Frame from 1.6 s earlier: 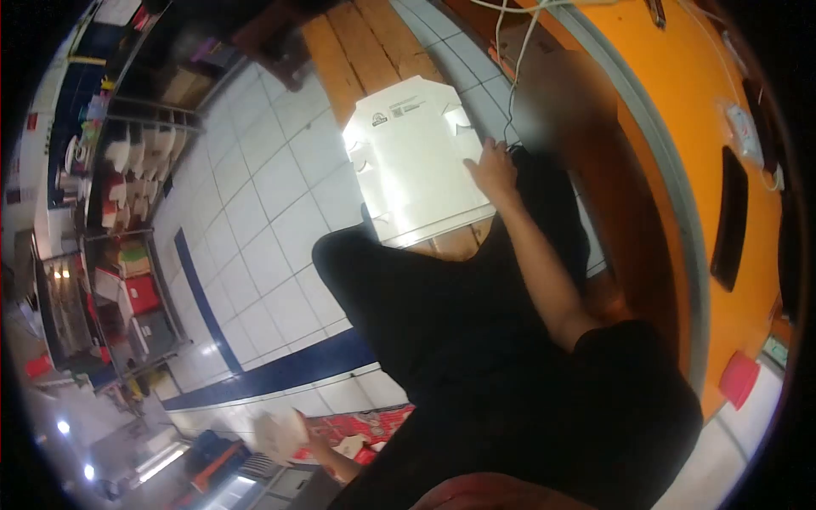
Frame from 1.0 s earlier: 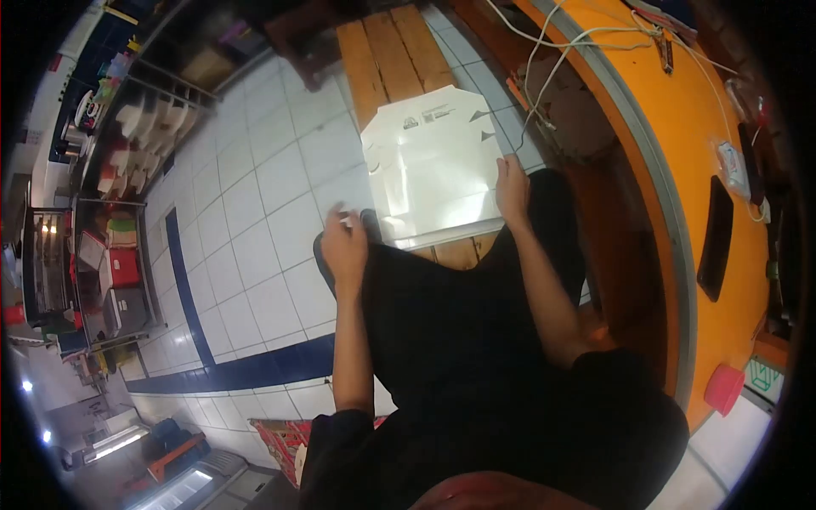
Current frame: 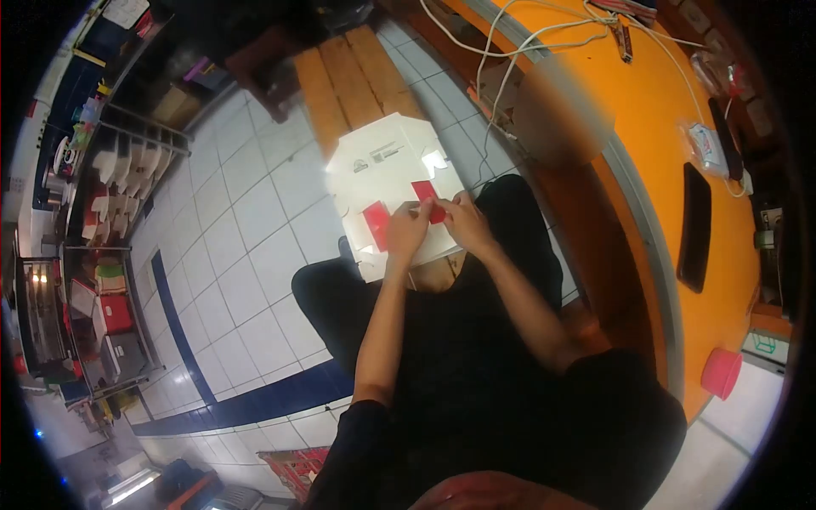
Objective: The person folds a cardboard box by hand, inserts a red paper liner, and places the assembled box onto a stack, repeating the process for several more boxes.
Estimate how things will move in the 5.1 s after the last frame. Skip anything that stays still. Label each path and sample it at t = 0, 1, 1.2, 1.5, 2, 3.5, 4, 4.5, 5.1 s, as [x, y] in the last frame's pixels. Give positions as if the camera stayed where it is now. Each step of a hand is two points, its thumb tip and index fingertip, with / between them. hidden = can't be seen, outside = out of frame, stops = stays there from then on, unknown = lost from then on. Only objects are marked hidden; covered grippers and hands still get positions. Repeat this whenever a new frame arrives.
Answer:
white and red cardboard box: [394, 196] [394, 193] [393, 193] [369, 208] [362, 209] [400, 203] [398, 203] [391, 213] [393, 215]
left hand: [422, 199]/[414, 202] [415, 213]/[411, 191] [335, 223]/[333, 222] [354, 227]/[365, 223] [361, 224]/[361, 220] [374, 228]/[371, 226] [370, 229]/[365, 229] [432, 201]/[431, 209] [391, 257]/[378, 248]
right hand: [447, 214]/[435, 196] [445, 210]/[448, 200] [453, 207]/[453, 200] [442, 212]/[440, 201] [394, 283]/[387, 264] [382, 242]/[378, 229] [445, 161]/[454, 154] [437, 187]/[442, 190] [444, 242]/[442, 226]

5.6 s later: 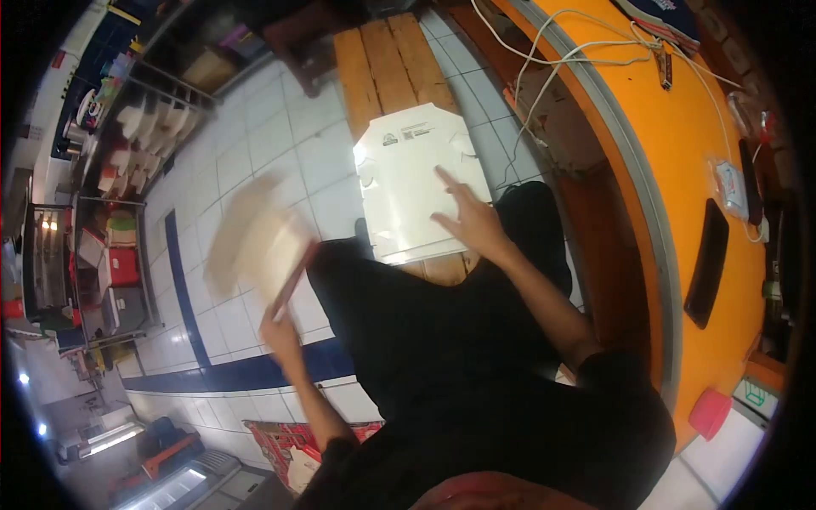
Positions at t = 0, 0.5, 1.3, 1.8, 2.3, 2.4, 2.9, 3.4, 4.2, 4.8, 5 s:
white and red cardboard box: [421, 186] [421, 186] [423, 187] [427, 183] [426, 183] [423, 186] [423, 185] [418, 182] [422, 187] [401, 191] [402, 190]
left hand: [285, 309]/[282, 310] [298, 372]/[276, 365] [384, 226]/[376, 226] [393, 227]/[378, 220] [387, 220]/[373, 209] [389, 221]/[374, 206] [425, 213]/[404, 195] [449, 187]/[454, 190] [469, 216]/[467, 196] [383, 214]/[394, 206] [394, 212]/[396, 204]
right hand: [441, 218]/[439, 176] [474, 188]/[489, 179] [488, 181]/[495, 183] [495, 172]/[499, 167] [491, 172]/[490, 172] [476, 184]/[479, 177] [466, 215]/[458, 197] [481, 216]/[491, 195] [472, 205]/[479, 202] [476, 201]/[475, 190] [471, 203]/[472, 189]

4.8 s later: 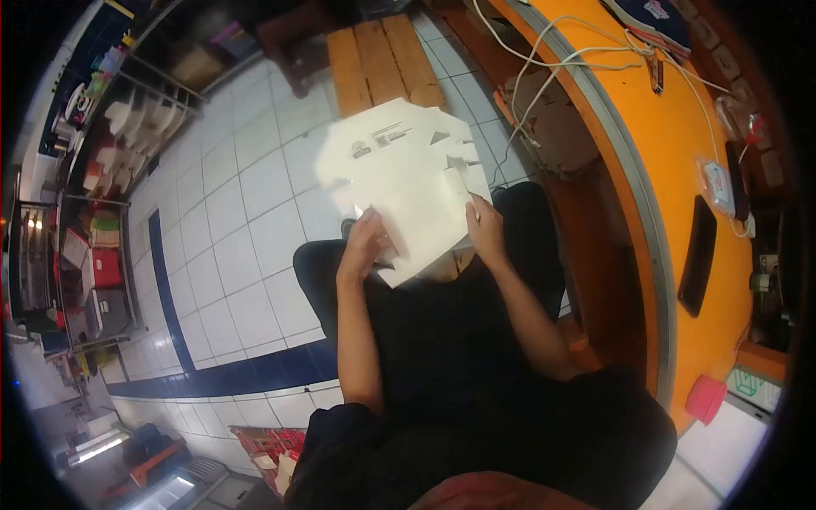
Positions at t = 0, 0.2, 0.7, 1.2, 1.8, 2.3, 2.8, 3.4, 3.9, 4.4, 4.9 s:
white and red cardboard box: [395, 189] [395, 188] [381, 185] [402, 176] [416, 186] [420, 198] [410, 209] [412, 213] [411, 216] [202, 376] hidden
left hand: [378, 211]/[388, 204] [388, 209]/[389, 202] [385, 202]/[381, 201] [396, 203]/[395, 197] [384, 209]/[383, 207] [382, 215]/[377, 215] [464, 205]/[453, 210] [440, 201]/[439, 205] [385, 263]/[384, 262] [249, 394]/[250, 397] [288, 334]/[262, 332]
right hand: [469, 200]/[468, 189] [465, 201]/[466, 188] [408, 242]/[410, 235] [414, 231]/[420, 225] [406, 229]/[405, 221] [476, 165]/[485, 159] [457, 183]/[460, 188] [449, 196]/[454, 189] [456, 245]/[460, 241] [454, 207]/[463, 176] [463, 197]/[484, 178]

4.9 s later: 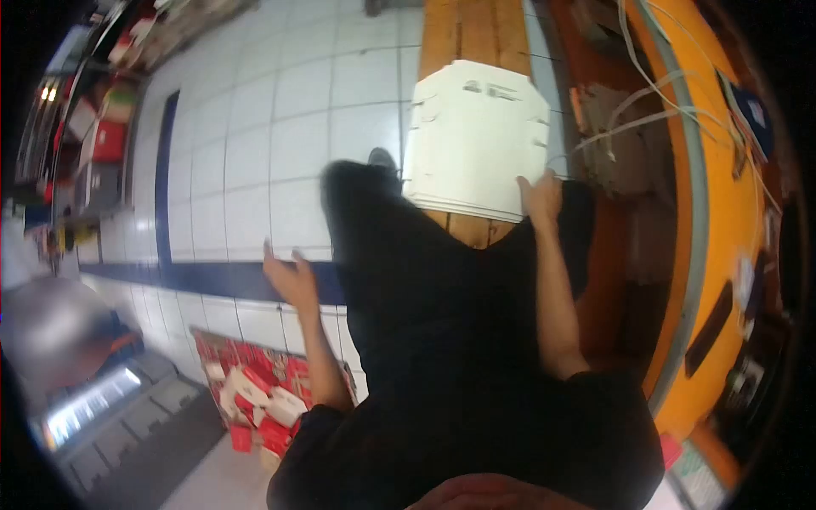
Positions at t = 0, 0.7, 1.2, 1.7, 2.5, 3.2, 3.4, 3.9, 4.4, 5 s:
white and red cardboard box: [476, 143] [492, 142] [482, 147] [473, 148] [479, 147] [481, 139] [486, 140] [477, 144] [470, 138] [450, 132]
left hand: [297, 255]/[269, 245] [443, 162]/[426, 153] [468, 186]/[458, 161] outside [523, 166]/[512, 160] [524, 165]/[523, 156] [527, 177]/[526, 165] [491, 164]/[494, 145] [444, 148]/[450, 145] [454, 151]/[442, 146]
right hand: [524, 178]/[550, 169] [568, 170]/[563, 168] [510, 183]/[523, 168] [517, 181]/[519, 170] [526, 189]/[524, 169] [530, 196]/[535, 187] [526, 194]/[531, 186] [528, 189]/[530, 185] [533, 187]/[536, 179] [472, 219]/[480, 197]

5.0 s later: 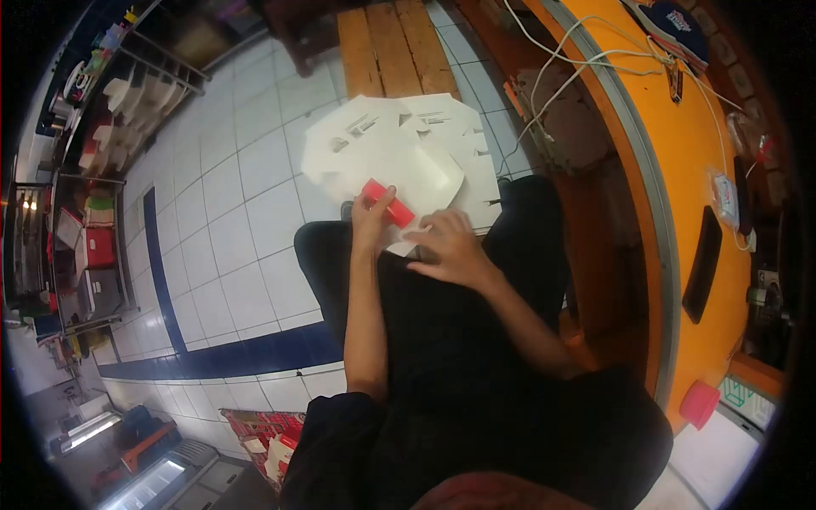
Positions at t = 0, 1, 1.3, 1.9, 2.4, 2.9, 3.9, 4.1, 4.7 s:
white and red cardboard box: [386, 168] [413, 170] [423, 172] [427, 184] [419, 184] [421, 193] [190, 373] [230, 452] hidden
white and red cardboard box: [459, 143] [459, 143] [459, 143] [459, 143] [459, 143] [459, 143] [459, 143] [459, 143] [434, 176]
left hand: [391, 186]/[383, 184] [367, 184]/[374, 189] [380, 196]/[380, 197] [389, 201]/[382, 199] [468, 186]/[455, 187] [457, 176]/[463, 184] [236, 383]/[229, 388] [262, 426]/[233, 437] [358, 202]/[345, 192]
right hand: [422, 243]/[420, 221] [409, 225]/[414, 217] [407, 218]/[407, 205] [482, 158]/[490, 152] [477, 165]/[480, 170] [462, 183]/[468, 183] [476, 180]/[494, 156] [479, 182]/[496, 169] [496, 168]/[502, 165]

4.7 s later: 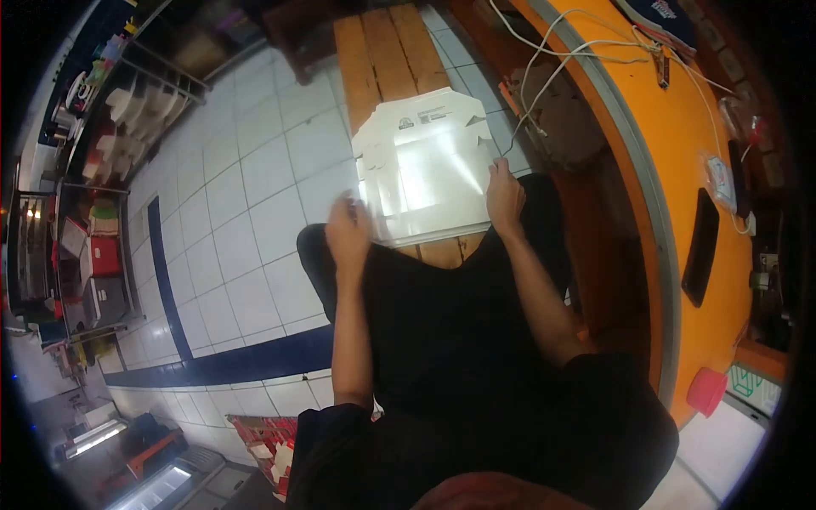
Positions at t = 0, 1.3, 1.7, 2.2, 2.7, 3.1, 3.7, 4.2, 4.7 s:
white and red cardboard box: [426, 167] [417, 170] [407, 168] [419, 168] [400, 169] [394, 174] [394, 164] [405, 172] [430, 182]
left hand: [357, 201]/[345, 193] [448, 176]/[449, 183] [455, 182]/[458, 180] [464, 190]/[460, 173] [377, 191]/[388, 192] [390, 193]/[392, 195] [403, 186]/[403, 189] [364, 186]/[372, 190] [396, 201]/[393, 203]
right hand: [492, 165]/[498, 162] [482, 192]/[494, 167] [473, 198]/[476, 190] [473, 182]/[477, 177] [474, 185]/[474, 178] [467, 190]/[471, 176] [425, 213]/[432, 211] [413, 225]/[416, 218] [403, 217]/[398, 202]

